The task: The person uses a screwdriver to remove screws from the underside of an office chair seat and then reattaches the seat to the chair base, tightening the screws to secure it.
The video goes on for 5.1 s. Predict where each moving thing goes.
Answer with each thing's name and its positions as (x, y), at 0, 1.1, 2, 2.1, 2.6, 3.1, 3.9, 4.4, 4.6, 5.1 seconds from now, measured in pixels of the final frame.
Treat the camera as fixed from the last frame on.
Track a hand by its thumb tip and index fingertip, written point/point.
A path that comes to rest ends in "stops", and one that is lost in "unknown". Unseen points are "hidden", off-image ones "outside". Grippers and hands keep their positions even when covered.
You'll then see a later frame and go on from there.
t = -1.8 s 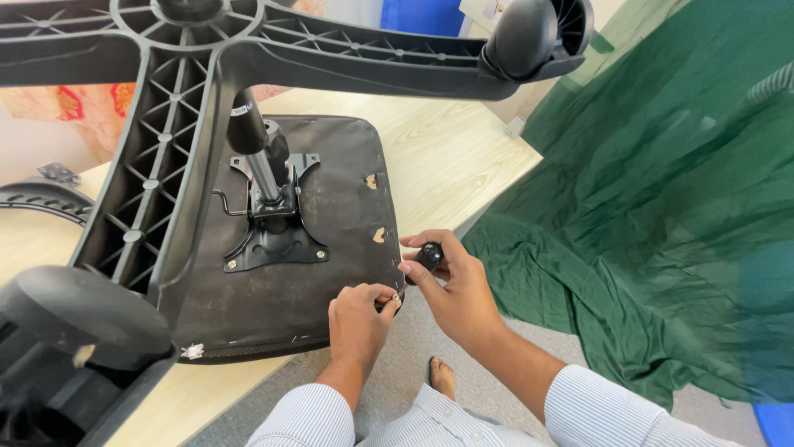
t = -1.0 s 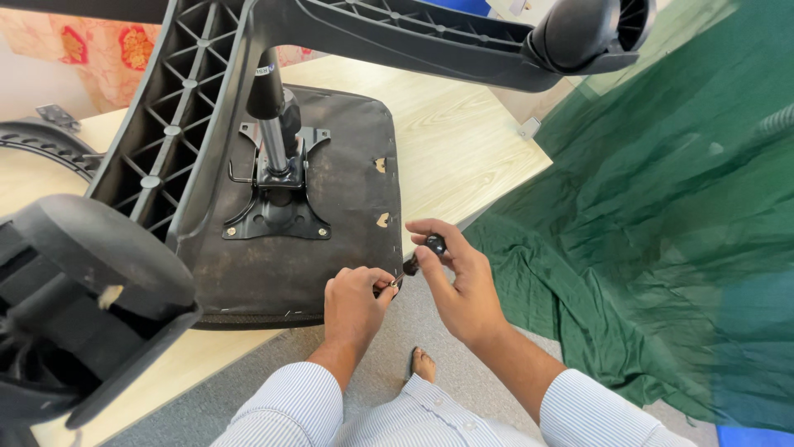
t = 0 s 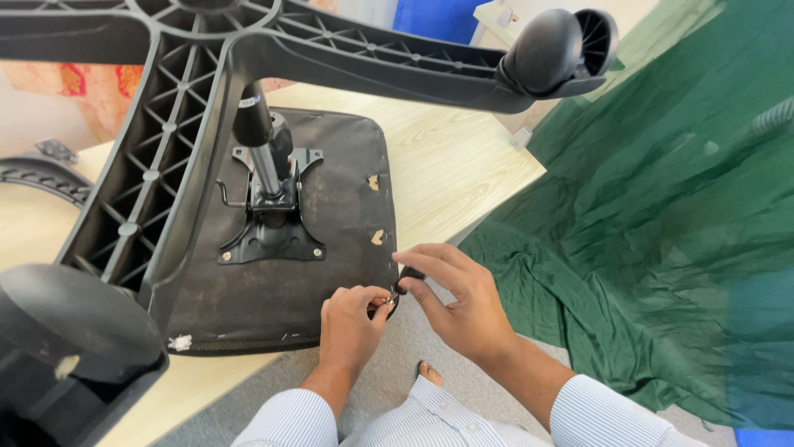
black-handled screwdriver: (406, 281) (389, 281) (388, 291) (389, 286) (395, 280) stops
right hand: (402, 285)/(397, 253) (399, 285)/(387, 240) (383, 284)/(369, 260) (380, 289)/(371, 264) (384, 292)/(374, 260) (394, 284)/(382, 254) (390, 292)/(380, 260) (396, 287)/(381, 250) (389, 293)/(379, 260) (394, 292)/(384, 253)

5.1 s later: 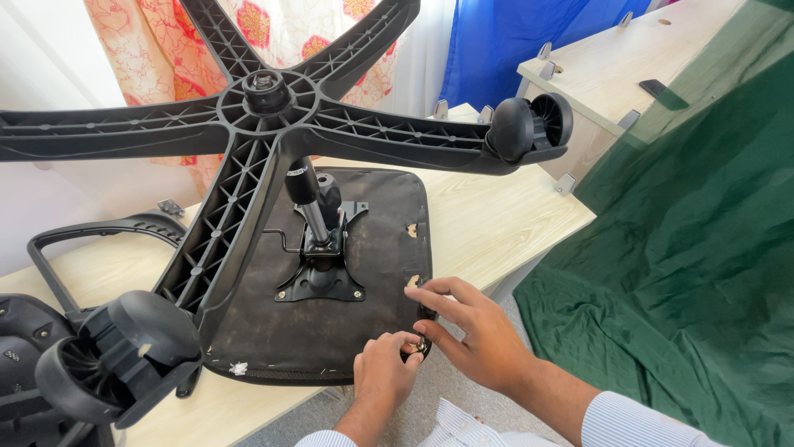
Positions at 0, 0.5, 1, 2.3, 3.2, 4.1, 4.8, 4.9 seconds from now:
left hand: (419, 357)/(416, 343) (419, 356)/(415, 342) (418, 356)/(414, 342) (416, 357)/(415, 344) (408, 372)/(410, 338) (412, 367)/(411, 339) (414, 351)/(411, 336) (402, 325)/(405, 324)

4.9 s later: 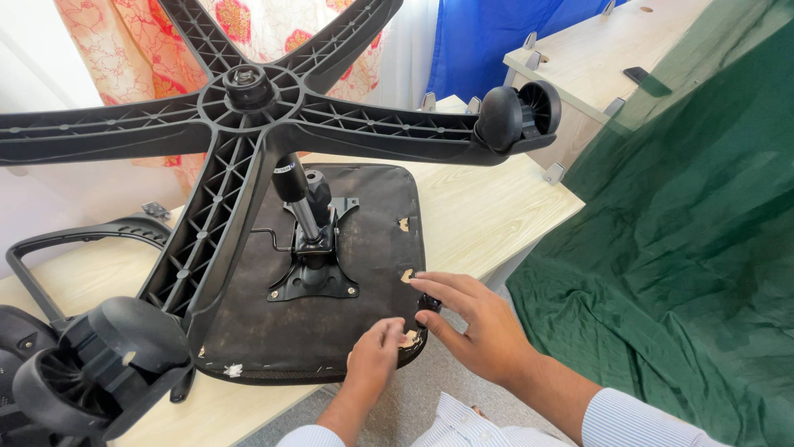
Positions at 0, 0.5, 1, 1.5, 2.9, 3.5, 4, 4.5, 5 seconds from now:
left hand: (398, 323)/(400, 321) (364, 291)/(372, 304) (376, 298)/(376, 305) (381, 306)/(372, 309) (384, 310)/(371, 307) stops

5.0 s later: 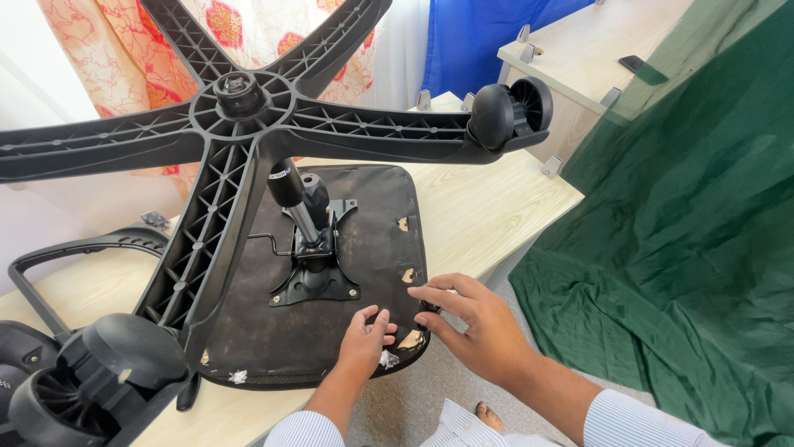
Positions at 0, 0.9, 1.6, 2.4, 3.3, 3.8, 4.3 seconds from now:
left hand: (385, 314)/(376, 310) (389, 312)/(379, 310) (388, 313)/(379, 310) (390, 314)/(381, 310) (389, 323)/(385, 314) (384, 347)/(388, 319) (384, 347)/(391, 320)
right hand: (422, 321)/(416, 293) (431, 311)/(415, 276) (424, 320)/(415, 287) (426, 319)/(416, 290) (435, 318)/(421, 285) (445, 315)/(432, 288) (430, 323)/(422, 294)

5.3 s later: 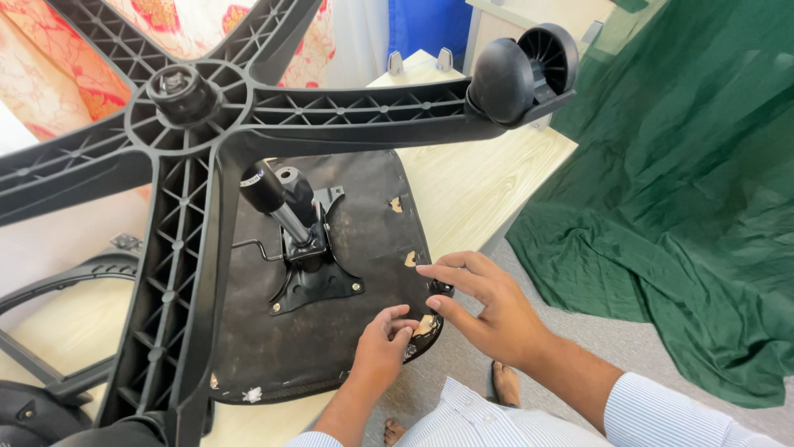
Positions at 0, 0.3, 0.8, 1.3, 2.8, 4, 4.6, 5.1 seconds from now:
black-handled screwdriver: (440, 291) (439, 291) (437, 297) (439, 297) (447, 305) (457, 304) (459, 302) (457, 311)
left hand: (407, 330)/(406, 308) (408, 331)/(406, 310) (409, 351)/(407, 319) (410, 350)/(396, 335) (415, 355)/(408, 338) stops
right hand: (435, 305)/(424, 271) (430, 305)/(423, 276) (432, 307)/(420, 279) (439, 314)/(424, 282) (453, 303)/(431, 272) (468, 296)/(443, 264) (460, 308)/(443, 278) (462, 304)/(445, 276)

